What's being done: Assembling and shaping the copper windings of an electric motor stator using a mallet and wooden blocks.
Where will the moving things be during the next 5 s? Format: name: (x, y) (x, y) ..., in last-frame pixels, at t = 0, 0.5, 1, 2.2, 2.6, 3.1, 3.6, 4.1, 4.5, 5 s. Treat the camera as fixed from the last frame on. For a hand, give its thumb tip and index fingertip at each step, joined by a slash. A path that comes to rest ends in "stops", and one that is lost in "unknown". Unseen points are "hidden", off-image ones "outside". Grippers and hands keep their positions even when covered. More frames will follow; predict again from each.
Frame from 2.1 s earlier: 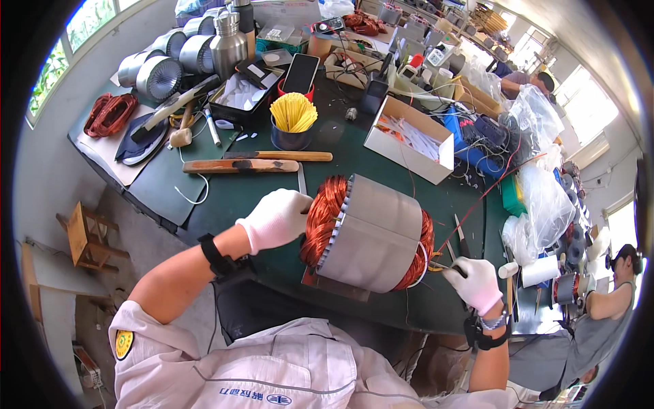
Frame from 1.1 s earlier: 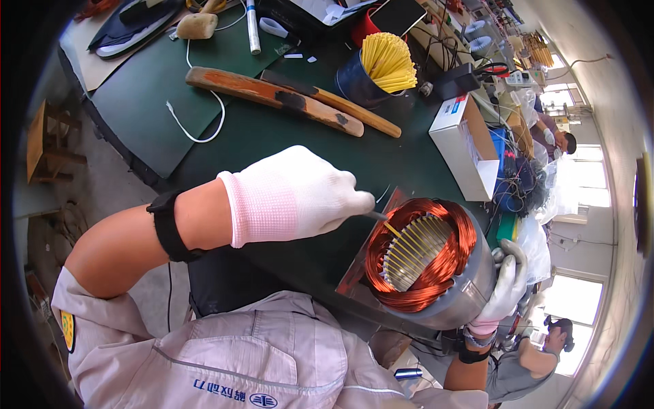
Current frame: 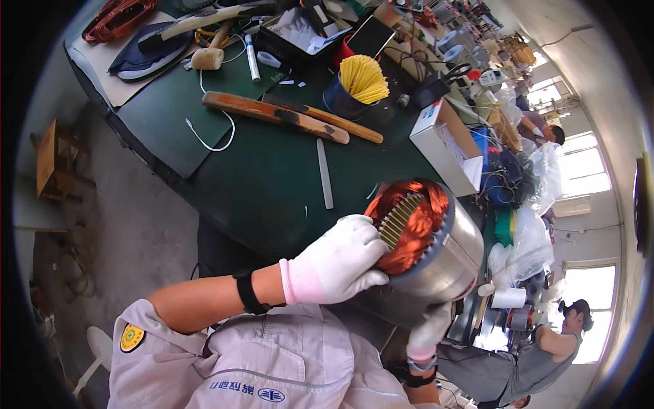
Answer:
steel motor stator with copper windings: (424, 241) (427, 242) (416, 252) (422, 260) (431, 257) (433, 259) (405, 261) (356, 228) (369, 229) (382, 232)
long metal pressing tool with a flat foot: hidden hidden hidden (420, 247) (427, 255) (436, 253) (386, 234) (425, 265) (428, 265) (439, 271)
left hand: (384, 287)/(383, 254) (388, 279)/(390, 250) (378, 257)/(379, 233) (390, 215)/(396, 199) (390, 217)/(395, 204) (393, 215)/(396, 203) (374, 216)/(387, 199) (355, 212)/(360, 193) (363, 227)/(368, 200) (378, 246)/(383, 214)
right hand: (440, 305)/(442, 287) (453, 299)/(466, 282) (429, 310)/(442, 295) (468, 321)/(478, 310) (456, 291)/(460, 279) (451, 293)/(454, 281) (441, 291)/(446, 277) (428, 277)/(442, 282) (435, 281)/(446, 285) (444, 289)/(453, 293)

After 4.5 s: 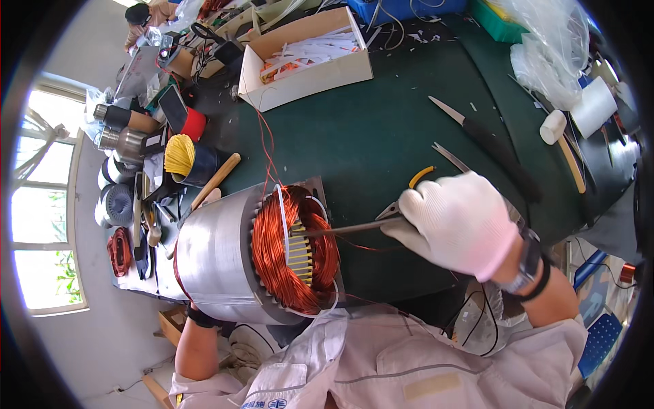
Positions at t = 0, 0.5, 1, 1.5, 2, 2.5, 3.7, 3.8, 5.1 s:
steel motor stator with copper windings: (255, 254) (259, 252) (259, 253) (259, 247) (275, 246) stops
long metal pressing tool with a flat foot: (349, 228) (365, 227) (367, 242) (359, 220) (344, 194) (391, 170) hidden hidden (376, 178)
thin yellow slot wedge: hidden hidden hidden hidden hidden hidden (248, 309) (266, 344) (228, 237)
left hand: (245, 260)/(252, 223) (270, 262)/(271, 220) (274, 249)/(272, 206) (263, 266)/(259, 219) (258, 227)/(269, 195) (259, 224)/(271, 206) (167, 290)/(154, 286) (200, 340)/(184, 340) (227, 239)/(224, 237)
right hand: (393, 230)/(425, 218) (412, 234)/(445, 224) (416, 249)/(447, 242) (398, 222)/(430, 210) (434, 207)/(432, 196) (463, 203)/(475, 160) (376, 330)/(358, 317) (356, 333)/(336, 318) (435, 216)/(436, 184)

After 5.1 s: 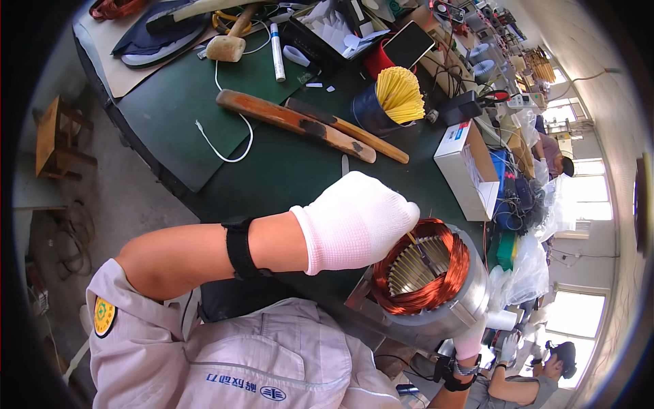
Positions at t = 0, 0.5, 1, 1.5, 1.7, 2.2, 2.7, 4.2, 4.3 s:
flat grey metal strip: (345, 167) (345, 167) (345, 167) (345, 167) (345, 167) (345, 167) hidden (405, 230) (406, 229)
thin yellow slot wedge: (414, 241) (399, 230) (392, 216) hidden hidden hidden hidden (415, 240) (415, 240)
left hand: (392, 230)/(387, 222) (388, 218)/(378, 211) (390, 212)/(378, 208) (384, 210)/(380, 201) (376, 202)/(362, 194) (383, 208)/(366, 207) (374, 213)/(369, 207) (386, 228)/(382, 222) (387, 228)/(383, 222)
right hand: (450, 312)/(457, 299) (443, 295)/(448, 295) (445, 298)/(450, 302) (447, 298)/(451, 300) (448, 299)/(452, 302) (449, 301)/(453, 302) (450, 305)/(452, 308) (505, 280)/(493, 274) (504, 281)/(492, 274)

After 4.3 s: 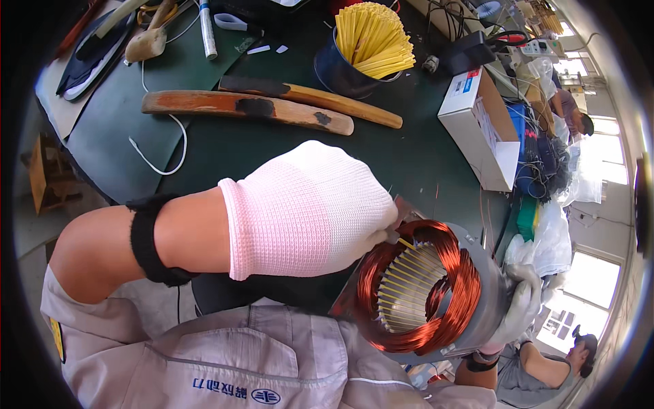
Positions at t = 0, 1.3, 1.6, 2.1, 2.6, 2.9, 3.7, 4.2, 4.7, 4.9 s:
steel motor stator with copper windings: (431, 289) (436, 299) (435, 293) (460, 316) hidden hidden (431, 260) (392, 216) (420, 244) (468, 266)
rusty metal cradle stand: (349, 297) (349, 297) (349, 297) (349, 297) (349, 297) (349, 297) (349, 297) (349, 297) (353, 281) (403, 289)
flat grey metal strip: (391, 235) hidden hidden (298, 233) stops
long metal pressing tool with a flat foot: hidden hidden hidden (490, 251) (484, 286) stops
white mallet with a wooden handle: (493, 294) (493, 294) (493, 294) (493, 294) (493, 294) (493, 294) (493, 294) (493, 294) (485, 280) (487, 291)
left hand: (368, 232)/(364, 221) (371, 257)/(385, 233) (373, 246)/(379, 229) (423, 330)/(411, 283) unknown
right hand: (524, 282)/(510, 272) (522, 288)/(508, 282) (516, 281)/(506, 277) (506, 291)/(515, 276) (411, 313)/(423, 301) (449, 318)/(461, 303) (423, 252)/(417, 251) (437, 251)/(430, 247) (476, 304)/(482, 301) (476, 311)/(481, 308)

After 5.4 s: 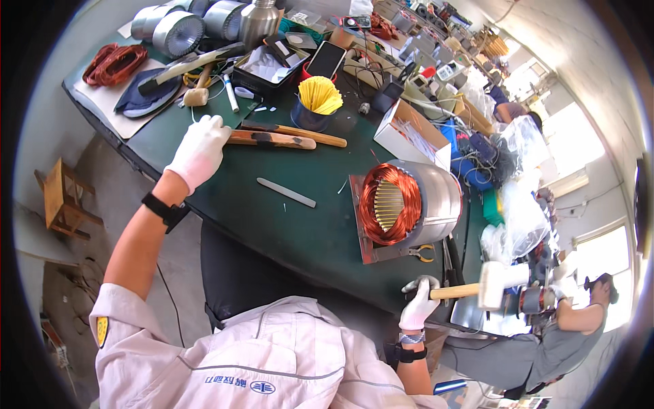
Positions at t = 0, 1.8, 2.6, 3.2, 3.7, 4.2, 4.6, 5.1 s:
steel motor stator with copper windings: (409, 202) (409, 202) (409, 202) (409, 202) (409, 202) (409, 202) (409, 202) (398, 192)
white mallet with a wooden handle: (473, 289) (407, 246) (585, 236) (501, 251) (386, 268) (367, 296) (441, 260) (486, 290)
wide wooden stick with black patches: (262, 139) (306, 204) (309, 221) (296, 200) (305, 213) (295, 183) (417, 236) (458, 262)
left hand: (215, 150)/(221, 134) (276, 219)/(260, 202) (277, 244)/(259, 229) (258, 229)/(239, 216) (267, 229)/(252, 209) (255, 212)/(239, 201) (386, 309)/(401, 274) (357, 244)/(360, 229)
right hand: (430, 278)/(426, 279) (387, 298)/(393, 301) (492, 284)/(495, 280) (437, 304)/(439, 305) (379, 314)/(391, 311) (356, 322)/(365, 315) (378, 310)/(377, 294) (431, 317)/(432, 305)

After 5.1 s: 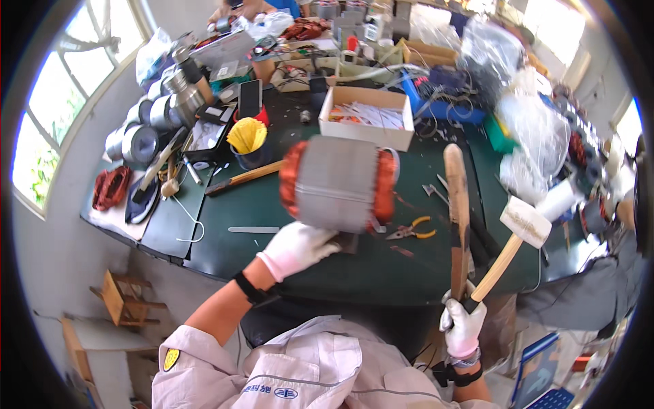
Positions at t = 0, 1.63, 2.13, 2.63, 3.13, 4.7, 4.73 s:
steel motor stator with copper windings: (338, 184) (315, 178) stops
rusty metal cradle stand: (339, 242) (299, 230) stops
white mallet with a wooden handle: (514, 243) (527, 116) (594, 159) (470, 160) (425, 212) (435, 206) (401, 207)
wide wooden stick with black patches: (459, 225) (392, 236) (395, 234) (402, 235) (413, 261) (207, 243) (206, 240)
left hand: (335, 249)/(335, 233) (425, 269)/(421, 268) (425, 265)/(422, 262) (437, 267)/(434, 265) (436, 304)/(432, 300) (163, 230)/(180, 234) (161, 229)/(176, 232)
right hand: (450, 299)/(453, 283) (516, 231)/(519, 228) (513, 255)/(520, 256) (499, 236)/(507, 234) (473, 256)/(487, 251) (408, 281)/(415, 280) (401, 281)/(409, 281)

